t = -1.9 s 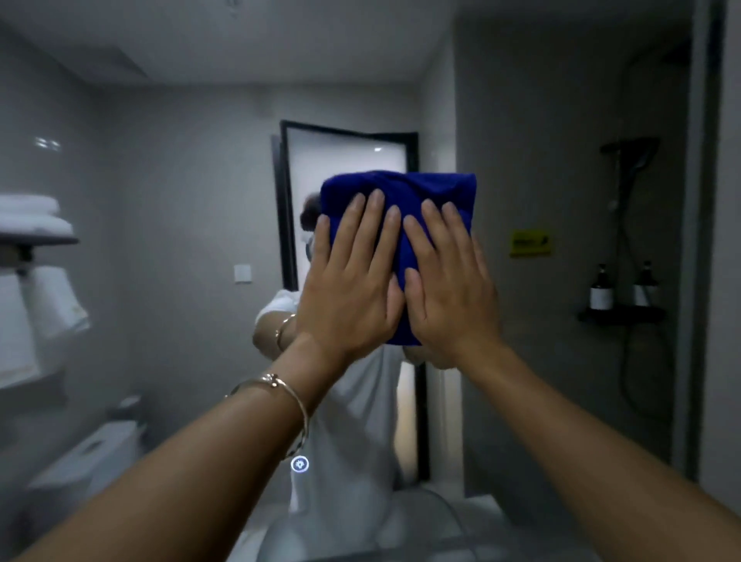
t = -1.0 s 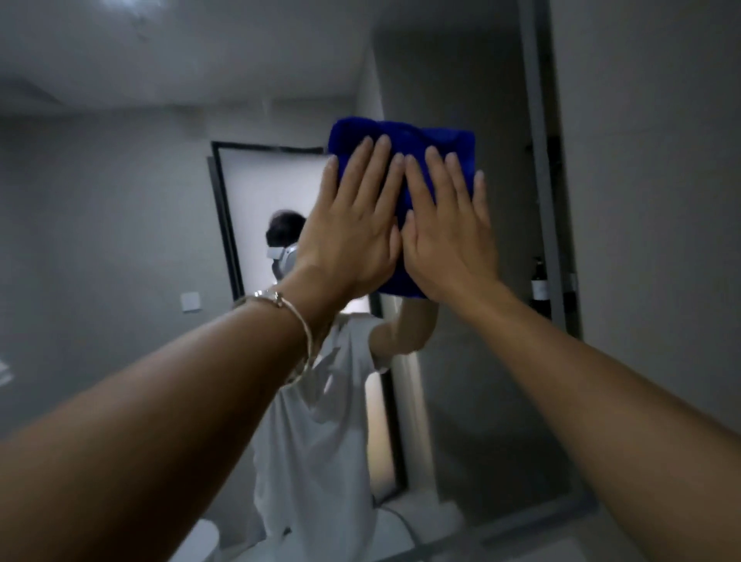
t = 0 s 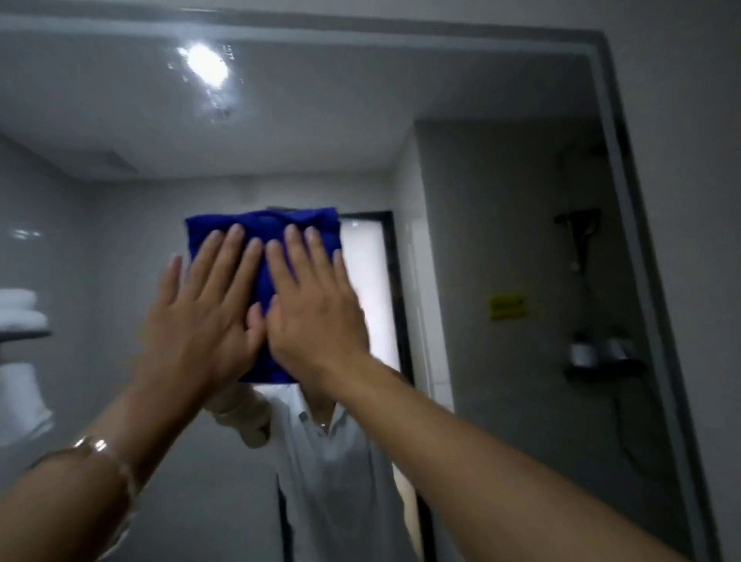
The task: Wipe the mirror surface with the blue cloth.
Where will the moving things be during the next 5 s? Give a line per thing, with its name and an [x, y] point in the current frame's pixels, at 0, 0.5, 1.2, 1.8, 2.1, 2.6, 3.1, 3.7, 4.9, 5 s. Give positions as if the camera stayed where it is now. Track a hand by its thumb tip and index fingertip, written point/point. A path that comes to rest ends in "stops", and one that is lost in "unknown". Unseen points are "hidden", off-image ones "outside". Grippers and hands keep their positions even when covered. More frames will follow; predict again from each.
blue cloth: [265, 292] [93, 343] [509, 268] [634, 366] [618, 301] [422, 235] [13, 269] outside outside [199, 499]
left hand: [257, 303]/[245, 243] [92, 350]/[64, 293] [517, 272]/[504, 215] [643, 373]/[628, 319] [622, 299]/[625, 247] [415, 236]/[412, 176] outside outside outside/[112, 511] [220, 516]/[171, 448]
right hand: [261, 291]/[276, 232] [107, 343]/[108, 292] [516, 265]/[519, 220] [633, 369]/[648, 325] [618, 300]/[629, 259] [420, 231]/[426, 182] outside/[11, 197] outside outside/[159, 505] [212, 513]/[214, 447]

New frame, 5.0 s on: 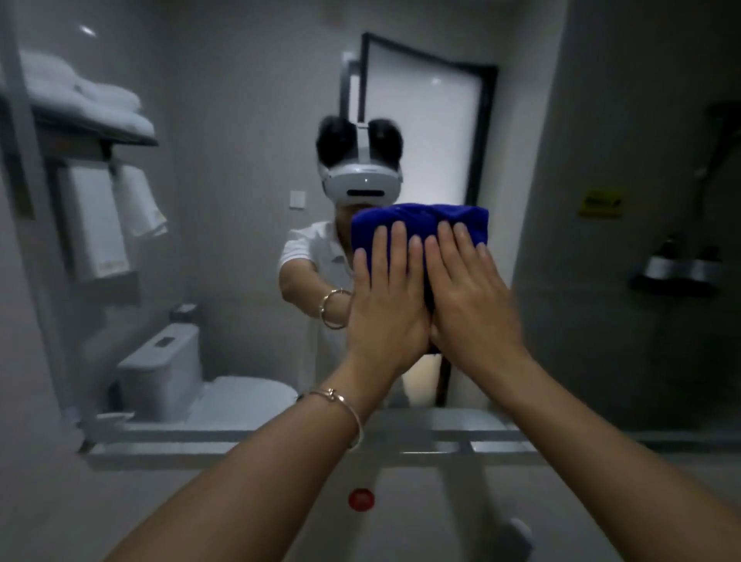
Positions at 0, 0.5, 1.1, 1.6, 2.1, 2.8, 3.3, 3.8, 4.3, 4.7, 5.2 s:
blue cloth: [420, 275] [594, 326] [421, 434] [341, 254] [605, 252] outside outside [729, 440] [584, 437] [309, 434] [107, 378]
left hand: [428, 292]/[406, 230] [599, 345]/[589, 287] [402, 461]/[410, 412] [368, 288]/[309, 221] [602, 268]/[593, 209] outside outside [682, 457]/outside [524, 464]/[583, 437] [268, 479]/[290, 426] [104, 428]/[60, 365]
right hand: [434, 286]/[435, 238] [578, 346]/[616, 288] [416, 535]/[430, 410] [338, 252]/[333, 204] [613, 245]/[624, 195] outside outside [701, 457]/[736, 430] [560, 465]/[606, 428] [306, 500]/[326, 413] [75, 406]/[52, 344]

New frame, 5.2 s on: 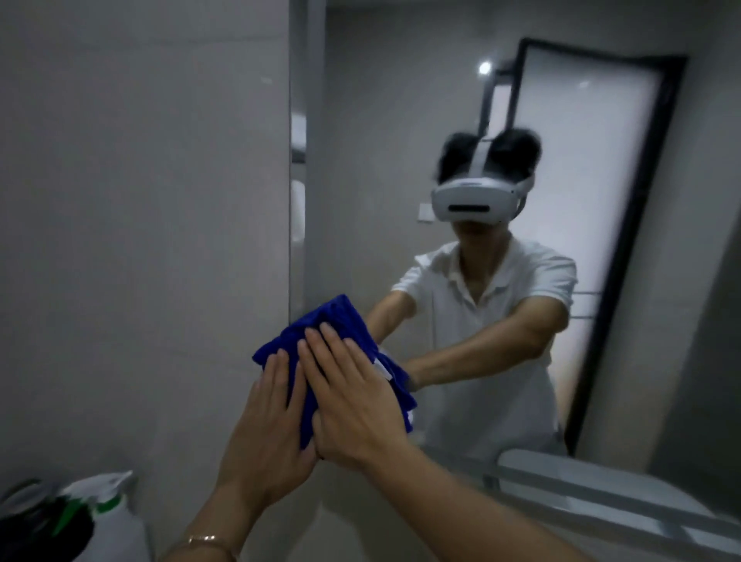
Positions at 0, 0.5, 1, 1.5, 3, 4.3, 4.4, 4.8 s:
blue cloth: [333, 373] [510, 135] outside outside outside outside [686, 256] [559, 448]
left hand: [323, 419]/[298, 354] [507, 194]/[484, 100] outside outside [504, 38]/outside [709, 218]/[733, 124] [638, 288]/[657, 205] [533, 492]/[546, 420]
right hand: [313, 396]/[303, 335] [528, 147]/[518, 85] outside outside outside outside [676, 271]/[729, 184] [570, 485]/[585, 415]

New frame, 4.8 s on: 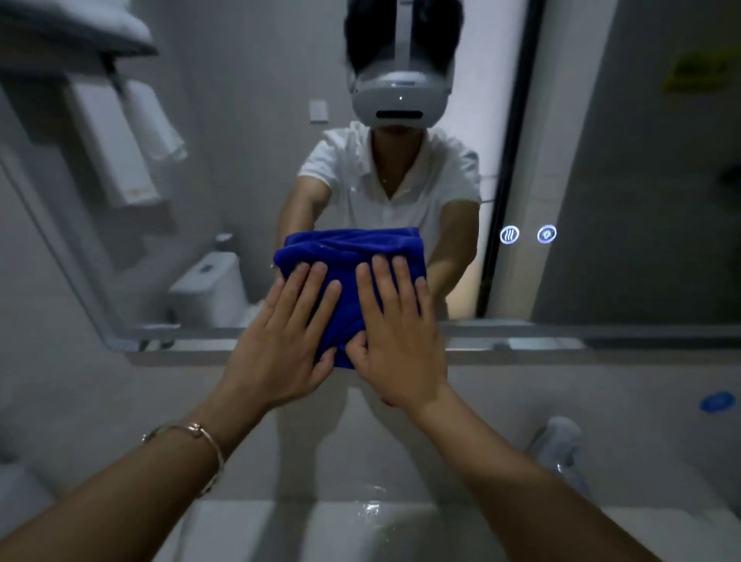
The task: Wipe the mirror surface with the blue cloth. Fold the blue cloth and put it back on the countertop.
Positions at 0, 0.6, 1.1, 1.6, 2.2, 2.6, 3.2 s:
blue cloth: [351, 295] [634, 304] outside outside outside [351, 2] outside
left hand: [336, 339]/[334, 273] [592, 345]/[629, 278] outside outside outside outside [46, 556]/[1, 520]
right hand: [363, 325]/[368, 260] [626, 328]/[658, 269] outside outside outside outside [169, 464]/[157, 454]

